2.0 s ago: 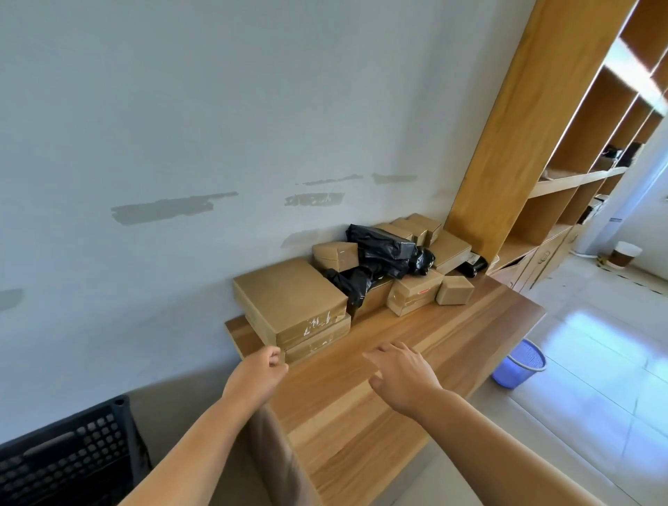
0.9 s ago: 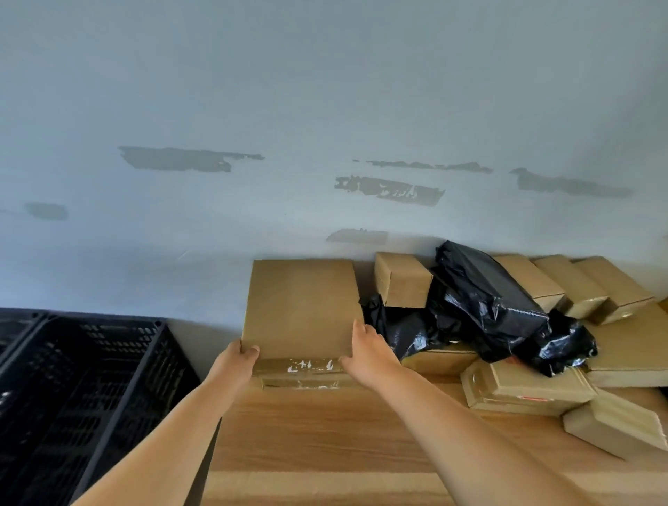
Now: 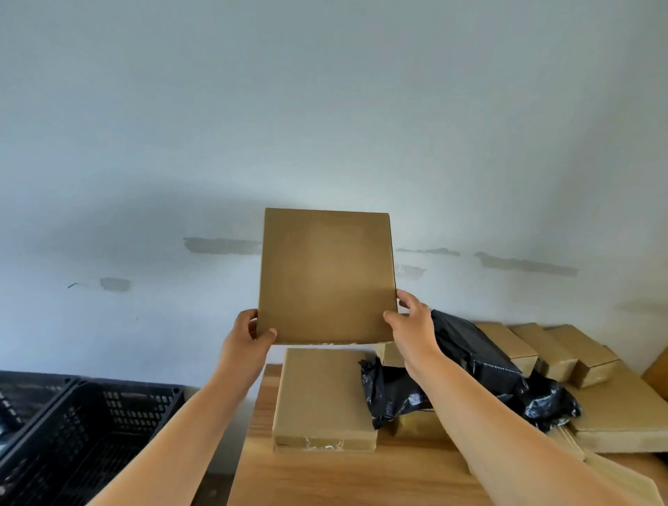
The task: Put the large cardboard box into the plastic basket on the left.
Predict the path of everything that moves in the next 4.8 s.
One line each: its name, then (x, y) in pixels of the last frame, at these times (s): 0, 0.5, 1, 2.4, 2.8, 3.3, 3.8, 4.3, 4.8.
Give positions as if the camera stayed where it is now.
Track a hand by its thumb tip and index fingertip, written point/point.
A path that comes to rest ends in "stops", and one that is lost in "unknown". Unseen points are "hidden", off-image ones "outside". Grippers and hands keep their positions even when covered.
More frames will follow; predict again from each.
large flat cardboard box: (327, 276) (347, 231) (349, 241) (335, 271) (303, 331) (89, 419) outside outside outside
left hand: (270, 329)/(265, 312) (255, 289)/(260, 242) (239, 231)/(264, 236) (255, 301)/(260, 247) (234, 378)/(234, 321) outside outside outside outside
right hand: (391, 313)/(391, 291) (431, 257)/(414, 252) (436, 249)/(411, 247) (398, 312)/(401, 273) (366, 356)/(360, 324) (182, 427)/(177, 384) outside outside outside

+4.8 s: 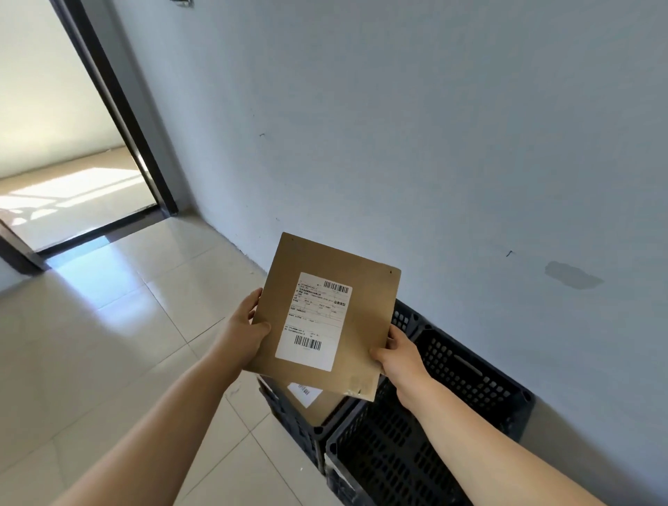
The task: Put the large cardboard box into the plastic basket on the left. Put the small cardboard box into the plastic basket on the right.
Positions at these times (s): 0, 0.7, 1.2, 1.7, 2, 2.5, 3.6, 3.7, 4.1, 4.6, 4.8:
large flat cardboard box: (325, 316) (318, 308) (313, 340) (311, 359) (311, 361) (310, 359) (314, 361) (314, 361) (314, 361) hidden hidden
left hand: (261, 325)/(266, 287) (280, 292)/(294, 278) (286, 330)/(294, 304) (281, 361)/(300, 331) (273, 359)/(299, 336) (277, 346)/(298, 341) (326, 350)/(343, 356) (338, 365)/(356, 371) outside outside outside
right hand: (373, 355)/(371, 324) (340, 341)/(350, 327) (321, 372)/(342, 367) (314, 400)/(335, 369) (312, 401)/(331, 371) (320, 387)/(329, 372) (360, 400)/(366, 386) (369, 429)/(374, 411) outside unknown

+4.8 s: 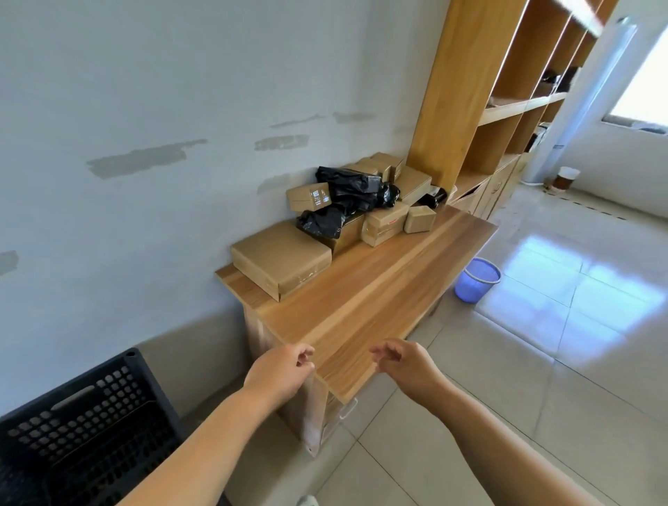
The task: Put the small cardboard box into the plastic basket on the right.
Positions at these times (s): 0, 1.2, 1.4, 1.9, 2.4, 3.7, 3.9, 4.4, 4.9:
small cardboard box: (309, 197) (309, 197) (309, 197) (309, 193) (305, 153) (318, 124) (316, 118) (321, 116) (322, 150)
left hand: (313, 359)/(316, 346) (306, 223)/(303, 222) (318, 222)/(311, 219) (309, 232)/(297, 227) (319, 154)/(302, 148) (330, 126)/(310, 99) (331, 126)/(314, 98) (333, 116)/(320, 98) (318, 120)/(298, 106)
right hand: (381, 365)/(367, 353) (342, 196)/(333, 195) (323, 188)/(323, 173) (311, 189)/(322, 174) (324, 160)/(328, 130) (353, 105)/(341, 113) (348, 111)/(345, 119) (344, 120)/(347, 119) (355, 155)/(334, 102)

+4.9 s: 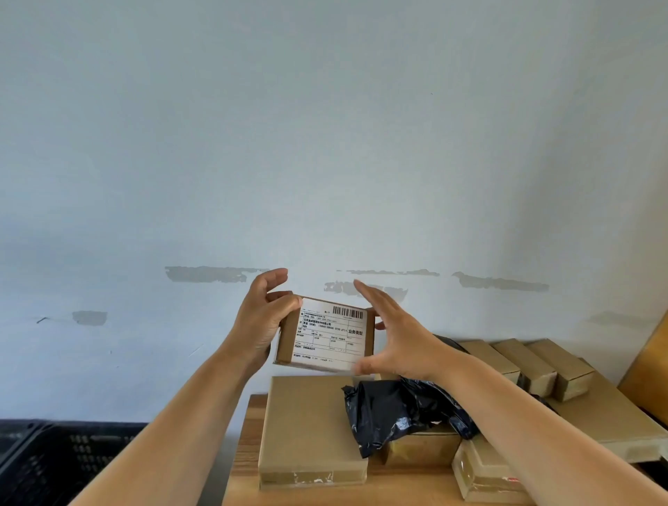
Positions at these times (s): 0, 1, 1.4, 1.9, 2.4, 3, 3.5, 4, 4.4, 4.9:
small cardboard box: (327, 334) (298, 385) (154, 469) outside outside outside (4, 501) (64, 495) (77, 493) (81, 492)
left hand: (298, 301)/(292, 273) (270, 404)/(264, 372) outside outside outside outside outside outside/(52, 490) outside/(61, 489) outside/(65, 487)
right hand: (348, 370)/(352, 279) (316, 423)/(316, 348) outside/(174, 417) outside outside outside outside/(38, 469) (58, 501)/(87, 467) (69, 502)/(100, 465) (81, 502)/(97, 481)

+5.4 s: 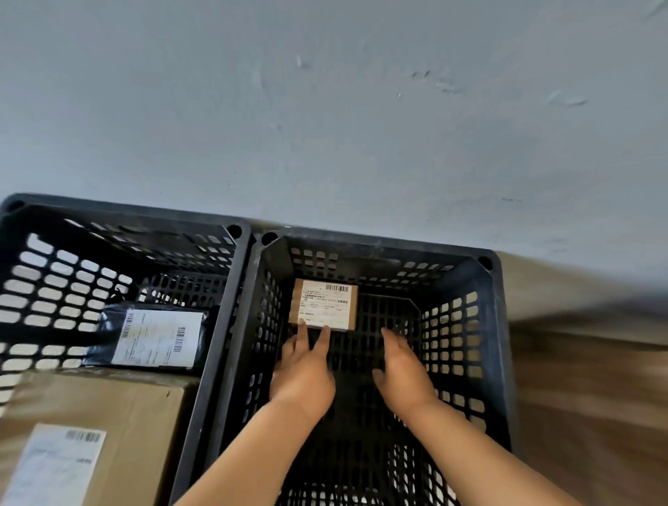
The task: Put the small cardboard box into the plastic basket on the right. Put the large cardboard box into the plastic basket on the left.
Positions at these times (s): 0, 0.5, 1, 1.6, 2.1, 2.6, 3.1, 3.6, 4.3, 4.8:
left hand: (322, 365)/(324, 319) (356, 396)/(363, 338) unknown
right hand: (377, 369)/(375, 326) (455, 413)/(441, 372) unknown

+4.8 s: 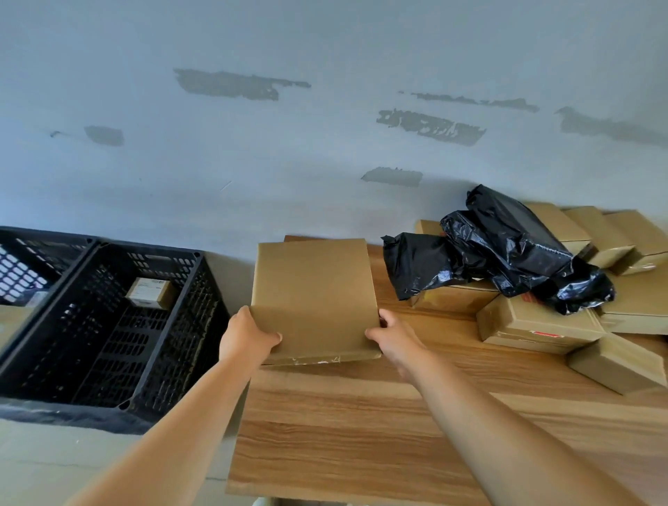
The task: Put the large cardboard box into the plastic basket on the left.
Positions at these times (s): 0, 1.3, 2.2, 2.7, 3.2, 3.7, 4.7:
large flat cardboard box with red sticker: (315, 302) (383, 42) (405, 74) (399, 55) (407, 65) (323, 142) outside
left hand: (278, 333)/(258, 320) outside (257, 39)/outside (272, 25)/outside (279, 82)/(281, 22) (239, 159)/(222, 120) outside
right hand: (367, 329)/(372, 308) (574, 30)/(522, 30) outside/(512, 68) (557, 113)/(538, 56) (539, 148)/(545, 63) (437, 198)/(435, 141) outside

